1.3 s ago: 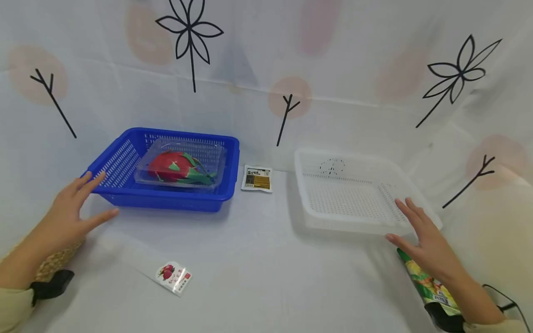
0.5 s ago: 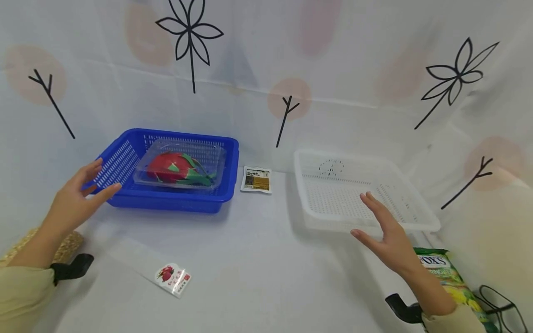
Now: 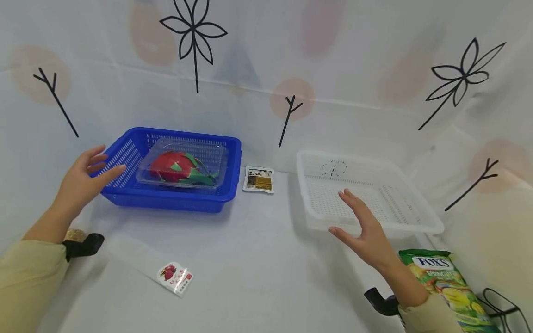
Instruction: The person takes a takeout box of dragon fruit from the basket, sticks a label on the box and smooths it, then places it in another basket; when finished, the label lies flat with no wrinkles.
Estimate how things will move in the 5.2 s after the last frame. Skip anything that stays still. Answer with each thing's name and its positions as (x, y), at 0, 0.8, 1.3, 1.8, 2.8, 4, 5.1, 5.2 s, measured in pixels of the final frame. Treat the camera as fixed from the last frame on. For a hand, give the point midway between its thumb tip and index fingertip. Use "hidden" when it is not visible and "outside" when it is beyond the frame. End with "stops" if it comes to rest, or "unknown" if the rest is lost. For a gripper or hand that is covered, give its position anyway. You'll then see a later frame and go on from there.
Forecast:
clear takeout box with dragon fruit: (182, 166) (182, 166) (182, 166) (183, 165) (185, 162) (177, 152) (181, 198) (181, 207)
left hand: (116, 155) (141, 146) (159, 147) (166, 155) (161, 148) (149, 135) (131, 185) (131, 194)
right hand: (343, 212) (294, 212) (254, 204) (237, 197) (234, 193) (235, 194) (241, 194) (240, 193)

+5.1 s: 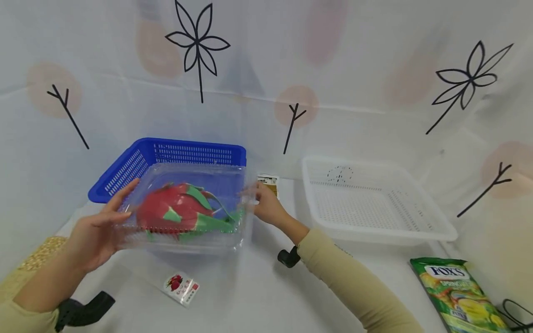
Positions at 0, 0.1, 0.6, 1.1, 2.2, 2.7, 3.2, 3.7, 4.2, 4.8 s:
clear takeout box with dragon fruit: (186, 207) (186, 216) (194, 261) (218, 279) (259, 281) (268, 280) (274, 277) stops
left hand: (137, 194) (137, 203) (144, 238) (180, 256) (224, 267) (234, 268) (235, 269) (199, 268) (162, 262) (158, 271)
right hand: (245, 202) (245, 201) (245, 200) (247, 198) (272, 200) (317, 232) (333, 261) stops

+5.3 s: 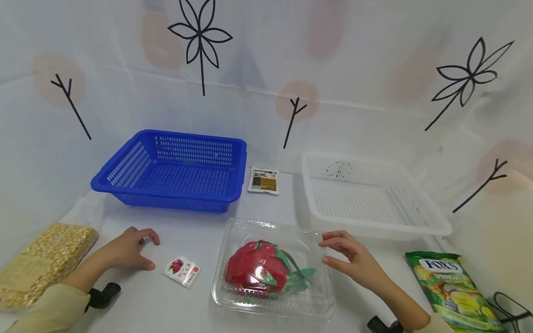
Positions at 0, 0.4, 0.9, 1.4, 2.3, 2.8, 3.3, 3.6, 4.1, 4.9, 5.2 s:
dragon fruit label sticker: (182, 270) (181, 269) (208, 247) (232, 222) (273, 203) (278, 203) (279, 202) (278, 202) (280, 211) (279, 214) (277, 198)
white label backing strip: (158, 259) (164, 250) (190, 227) (231, 201) (274, 180) (280, 185) (279, 190) (278, 195) (278, 194) (284, 185) (280, 182)
left hand: (162, 258) (165, 251) (192, 224) (232, 195) (264, 164) (281, 194) (281, 195) (283, 197) (287, 197) (286, 199) (278, 184)
right hand: (331, 254) (331, 253) (319, 234) (292, 231) (288, 207) (292, 206) (292, 198) (289, 199) (290, 200) (289, 203) (291, 204)

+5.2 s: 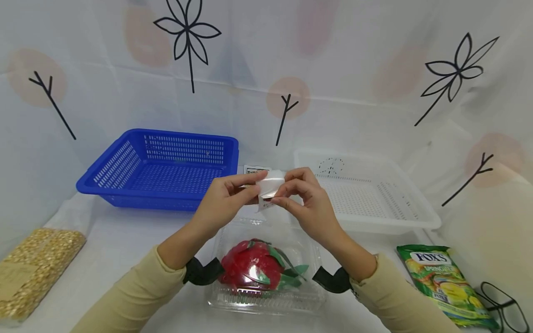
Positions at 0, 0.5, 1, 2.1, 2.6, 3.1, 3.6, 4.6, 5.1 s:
dragon fruit label sticker: (268, 196) (266, 203) (266, 213) (284, 237) (275, 247) (270, 247) stops
white label backing strip: (272, 180) (262, 184) (256, 184) (193, 203) (156, 233) (155, 249) (147, 235) (133, 238) (133, 238)
left hand: (270, 182) (262, 179) (256, 178) (193, 197) (157, 232) (159, 246) (152, 239) (239, 272) (240, 274)
right hand: (283, 202) (282, 213) (287, 224) (297, 234) (285, 234) (276, 231) (276, 231) (276, 233) (278, 223)

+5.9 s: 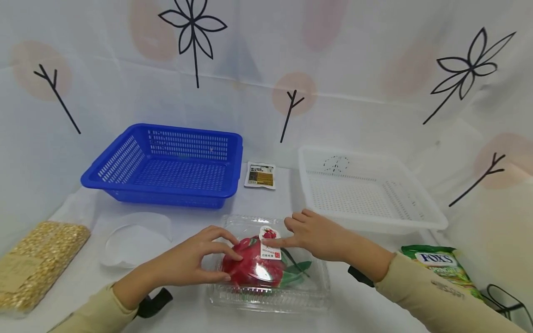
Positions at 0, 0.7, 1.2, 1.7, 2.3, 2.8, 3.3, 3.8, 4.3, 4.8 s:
left hand: (242, 273) (242, 272) (243, 273) (243, 274) (242, 273) (237, 255) (236, 251) (236, 240) stops
right hand: (290, 244) (281, 254) (280, 262) (281, 264) (306, 230) (347, 232) (391, 230) (420, 230) (429, 225) (422, 219)

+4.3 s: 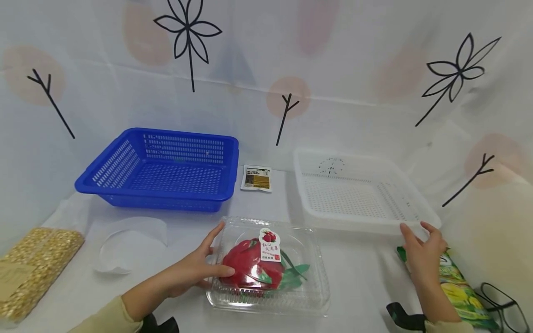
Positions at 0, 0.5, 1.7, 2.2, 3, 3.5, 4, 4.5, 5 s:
clear takeout box with dragon fruit: (267, 265) (270, 264) (271, 240) (292, 213) (328, 178) (346, 166) (359, 162) (361, 174) (356, 186)
dragon fruit label sticker: (270, 245) (271, 245) (267, 215) (286, 190) (322, 154) (341, 145) (357, 143) (360, 156) (352, 170)
left hand: (234, 244) (235, 243) (225, 220) (243, 196) (283, 160) (307, 148) (329, 147) (339, 157) (335, 168)

